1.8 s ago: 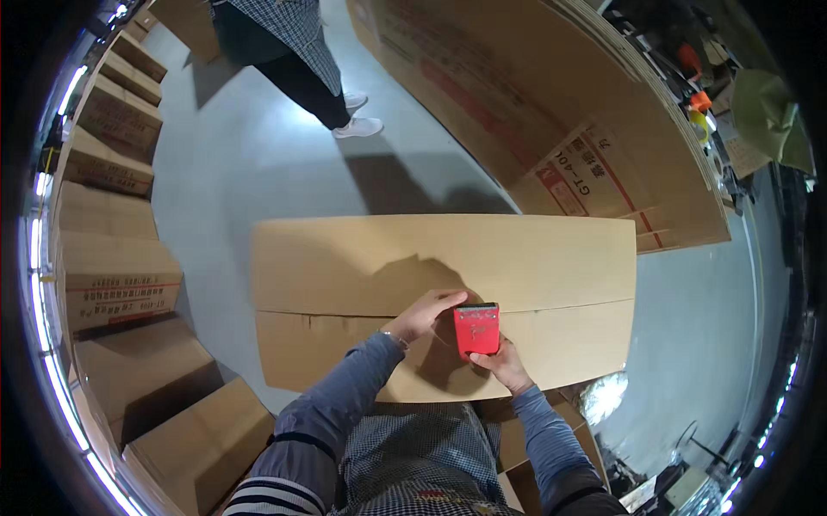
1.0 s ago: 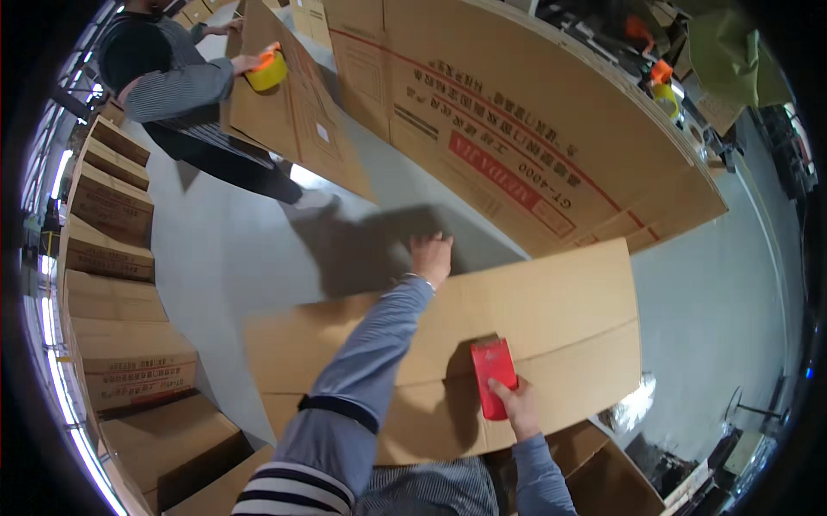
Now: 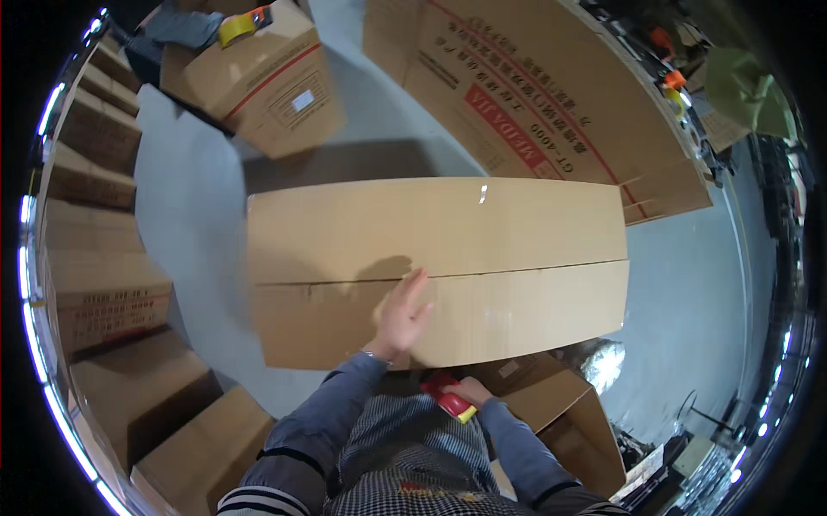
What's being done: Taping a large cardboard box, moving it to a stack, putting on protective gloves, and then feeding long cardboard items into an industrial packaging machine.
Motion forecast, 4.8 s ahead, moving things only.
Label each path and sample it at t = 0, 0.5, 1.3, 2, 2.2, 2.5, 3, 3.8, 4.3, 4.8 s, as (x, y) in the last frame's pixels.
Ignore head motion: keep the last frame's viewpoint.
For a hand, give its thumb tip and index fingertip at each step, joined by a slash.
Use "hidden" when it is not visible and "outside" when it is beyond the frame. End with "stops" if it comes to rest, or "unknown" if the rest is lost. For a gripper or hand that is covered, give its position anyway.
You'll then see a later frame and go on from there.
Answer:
red tape dispenser: (448, 396) (392, 364) (394, 280) (612, 278) (603, 277) (646, 275) (649, 297) hidden hidden (289, 288)
large cardboard box: (439, 273) (439, 273) (439, 273) (473, 276) (463, 286) (463, 286) (463, 277) (393, 284) (306, 238) (156, 236)
left hand: (461, 309)/(446, 279) (339, 341)/(376, 332) (266, 272)/(267, 269) (287, 252)/(276, 257) (348, 255)/(317, 246) (538, 269)/(516, 236) (532, 270)/(512, 239) (326, 315)/(294, 314) (153, 291)/(156, 300) (92, 331)/(66, 327)
right hand: (473, 395)/(481, 397) (406, 391)/(411, 362) (387, 290)/(406, 273) (602, 285)/(612, 272) (609, 285)/(623, 273) (651, 282)/(657, 274) (640, 281)/(638, 272) (558, 290)/(554, 277) (391, 293)/(392, 276) (267, 288)/(272, 272)

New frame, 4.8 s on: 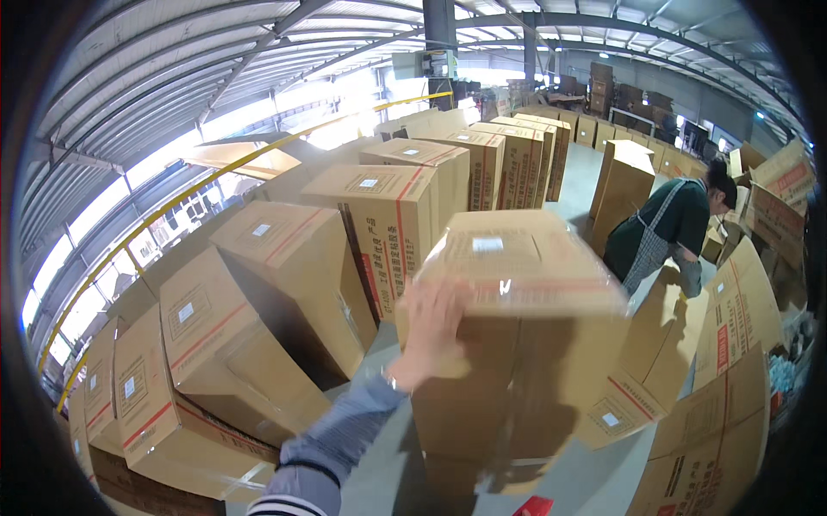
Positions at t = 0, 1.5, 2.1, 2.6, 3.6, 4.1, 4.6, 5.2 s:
red tape dispenser: (534, 507) hidden (599, 477) (669, 494) hidden hidden hidden hidden
large cardboard box: (510, 342) (533, 221) stops
left hand: (473, 342)/(471, 293) (512, 316)/(506, 312) (542, 426)/(542, 425) (601, 489)/(601, 487) (749, 374)/(743, 367) (760, 361)/(756, 366) (661, 455)/(656, 455) (627, 480)/(619, 479)
right hand: (529, 494)/(533, 486) (543, 378)/(542, 384) (563, 498)/(559, 497) outside unknown

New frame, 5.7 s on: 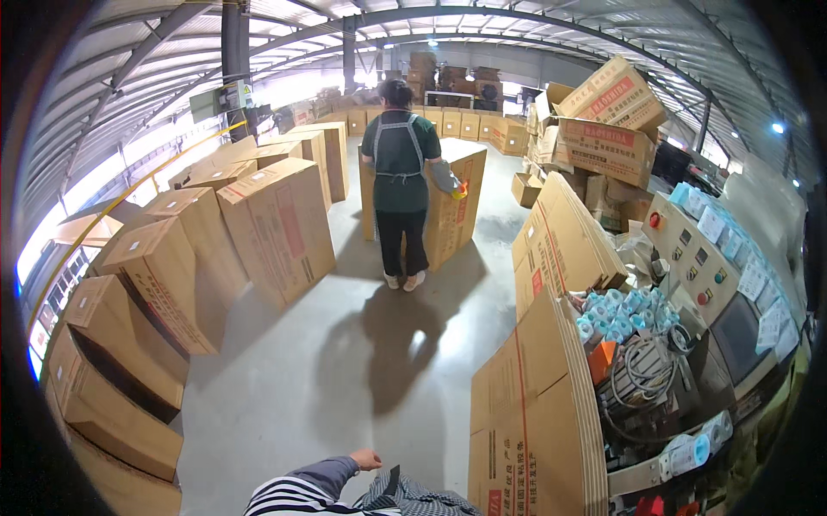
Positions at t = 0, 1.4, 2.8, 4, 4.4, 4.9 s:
left hand: (377, 467)/(375, 465) (395, 436)/(390, 436) (272, 369)/(273, 372) (341, 479)/(340, 477) outside unknown
right hand: outside outside (320, 453)/(339, 452) outside outside (175, 501)/(178, 494)

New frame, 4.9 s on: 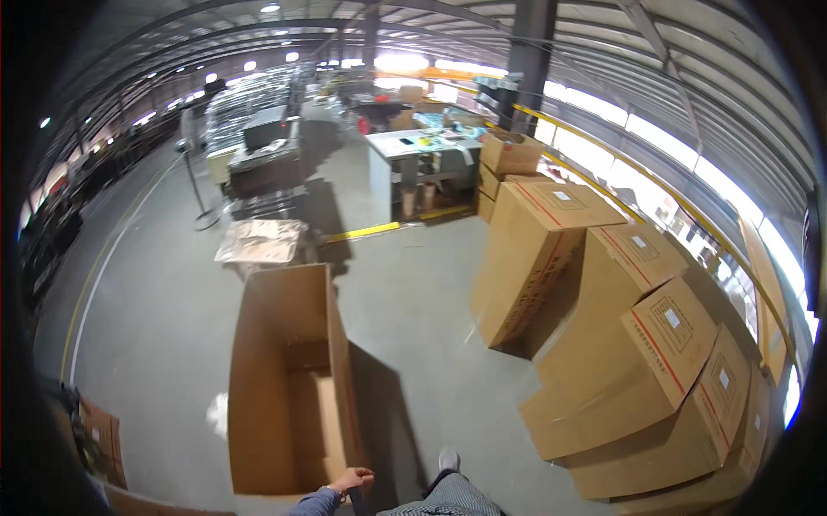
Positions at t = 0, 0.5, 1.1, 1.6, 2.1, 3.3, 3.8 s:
left hand: (373, 478)/(373, 476) (364, 394)/(366, 396) (346, 266)/(346, 269) (331, 229)/(331, 234) (317, 195)/(317, 197) (365, 101)/(368, 99) (396, 107)/(395, 108)
right hand: outside (496, 345)/(502, 358) (454, 283)/(458, 287) (408, 205)/(411, 208) (368, 166)/(369, 169) (365, 104)/(370, 103) (389, 106)/(393, 108)

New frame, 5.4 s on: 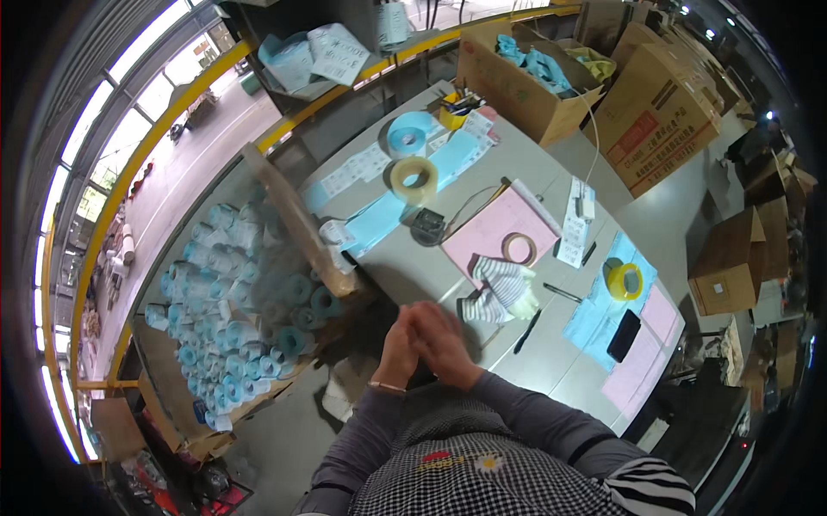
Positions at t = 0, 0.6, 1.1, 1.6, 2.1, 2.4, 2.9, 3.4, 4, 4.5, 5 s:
striped work glove: (491, 307) (511, 297) (485, 314) (468, 325) (483, 319) (486, 315) (470, 309) (451, 305) hidden hidden hidden
striped work glove: (504, 277) (523, 281) (509, 297) (503, 319) (509, 309) (512, 308) (508, 313) (506, 301) (530, 395) (564, 487) outside
left hand: (424, 318)/(426, 302) (512, 288)/(508, 282) (468, 344)/(471, 342) (457, 317)/(474, 316) (477, 311)/(497, 310) (486, 297)/(515, 302) (482, 281)/(522, 292) (476, 302)/(487, 293) (522, 392)/(526, 394) (555, 496)/(557, 487) outside
right hand: (411, 352)/(404, 319) (533, 311)/(536, 304) (483, 342)/(483, 340) (451, 368)/(457, 366) (456, 344)/(464, 347) (463, 338)/(471, 341) (448, 341)/(458, 343) (449, 384)/(454, 380) (532, 417)/(540, 409) (555, 505)/(567, 499) outside

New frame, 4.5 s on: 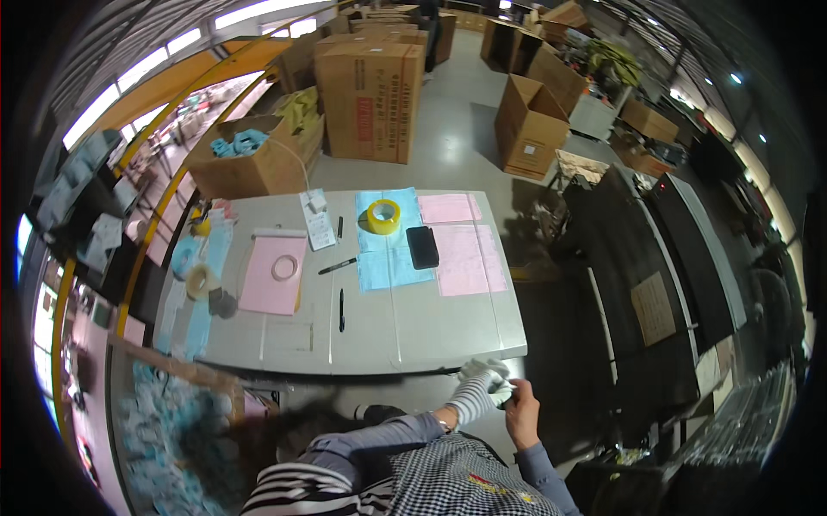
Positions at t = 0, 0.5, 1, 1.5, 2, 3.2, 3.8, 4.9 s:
striped work glove: (495, 381) (569, 409) (576, 388) (578, 365) (577, 359) (657, 424) hidden hidden
left hand: (504, 394)/(499, 387) (571, 411)/(565, 416) (591, 385)/(582, 384) (584, 385)/(588, 378) (596, 363)/(586, 356) (649, 452)/(652, 450) (653, 491)/(653, 488) (660, 486)/(658, 481)
right hand: (511, 399)/(513, 385) (575, 416)/(580, 405) (573, 407)/(572, 399) (595, 370)/(588, 373) (595, 371)/(585, 371) (661, 437)/(664, 417) (616, 467)/(633, 461) (642, 470)/(646, 466)

